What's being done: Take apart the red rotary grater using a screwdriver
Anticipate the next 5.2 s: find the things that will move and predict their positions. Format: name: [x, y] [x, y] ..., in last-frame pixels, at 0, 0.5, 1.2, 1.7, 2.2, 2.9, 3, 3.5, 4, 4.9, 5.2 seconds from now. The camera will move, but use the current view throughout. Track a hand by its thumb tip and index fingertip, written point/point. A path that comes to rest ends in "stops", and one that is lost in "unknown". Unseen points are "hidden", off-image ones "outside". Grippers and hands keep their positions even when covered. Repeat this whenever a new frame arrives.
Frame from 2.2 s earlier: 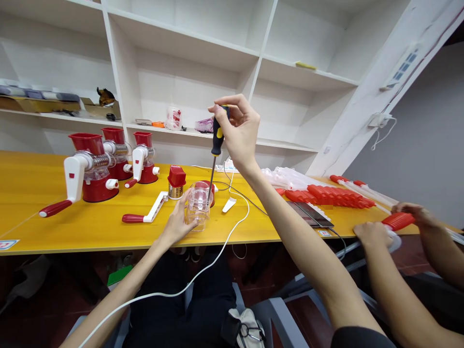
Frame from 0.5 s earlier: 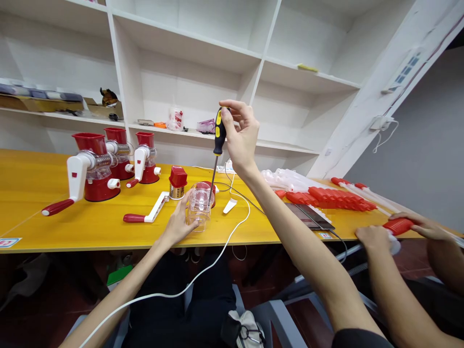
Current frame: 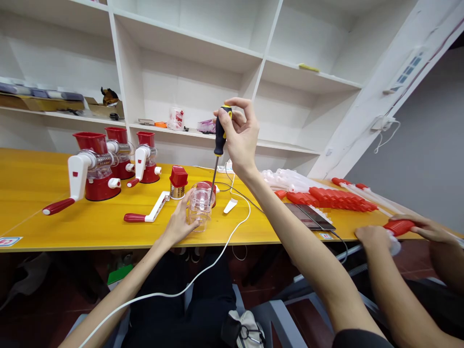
right hand: [222, 110]/[226, 107] [226, 110]/[229, 107] [224, 111]/[224, 107] [223, 112]/[227, 107] [219, 113]/[226, 107] [226, 113]/[227, 106] [233, 111]/[229, 106] [228, 113]/[228, 108] [223, 114]/[228, 108] [228, 111]/[224, 107] [224, 115]/[224, 106]

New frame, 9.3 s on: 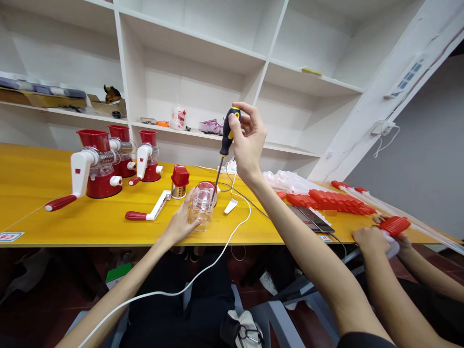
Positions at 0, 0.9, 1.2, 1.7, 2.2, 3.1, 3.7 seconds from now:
right hand: [231, 115]/[233, 107] [225, 116]/[231, 108] [238, 112]/[233, 108] [231, 115]/[232, 107] [222, 118]/[230, 108] [232, 112]/[228, 105] [232, 112]/[227, 106]

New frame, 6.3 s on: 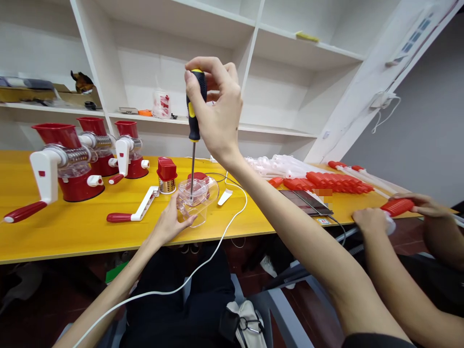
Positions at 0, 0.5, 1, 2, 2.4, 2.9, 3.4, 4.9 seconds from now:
right hand: [187, 71]/[185, 76] [177, 60]/[181, 73] [179, 57]/[185, 72] [187, 58]/[184, 73] [192, 55]/[183, 70] [180, 58]/[185, 71] [184, 66]/[187, 69] [186, 70]/[186, 69]

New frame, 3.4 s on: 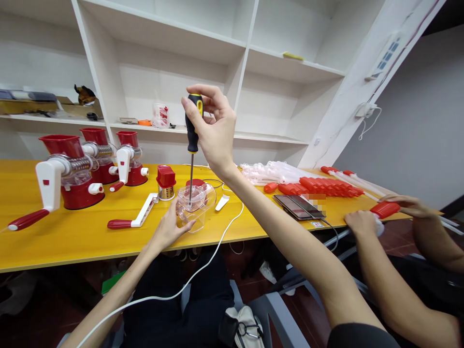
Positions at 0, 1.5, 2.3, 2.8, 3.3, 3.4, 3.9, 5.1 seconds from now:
black and yellow screwdriver: [193, 150] [192, 150] [195, 149] [194, 149] [193, 149] [193, 149] [203, 147] [252, 193]
left hand: [194, 220]/[180, 197] [193, 219]/[180, 197] [194, 219]/[180, 197] [194, 220]/[181, 197] [194, 220]/[181, 198] [194, 220]/[181, 198] [191, 217]/[179, 196] [174, 213]/[172, 224]

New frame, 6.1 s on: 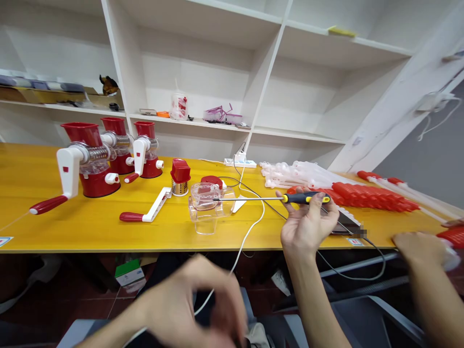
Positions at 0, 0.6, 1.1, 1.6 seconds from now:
black and yellow screwdriver: [276, 199] [274, 155] [249, 139] [234, 129]
right hand: [319, 191]/[327, 199] [316, 119]/[330, 119] [267, 96]/[286, 82] [235, 91]/[247, 64]

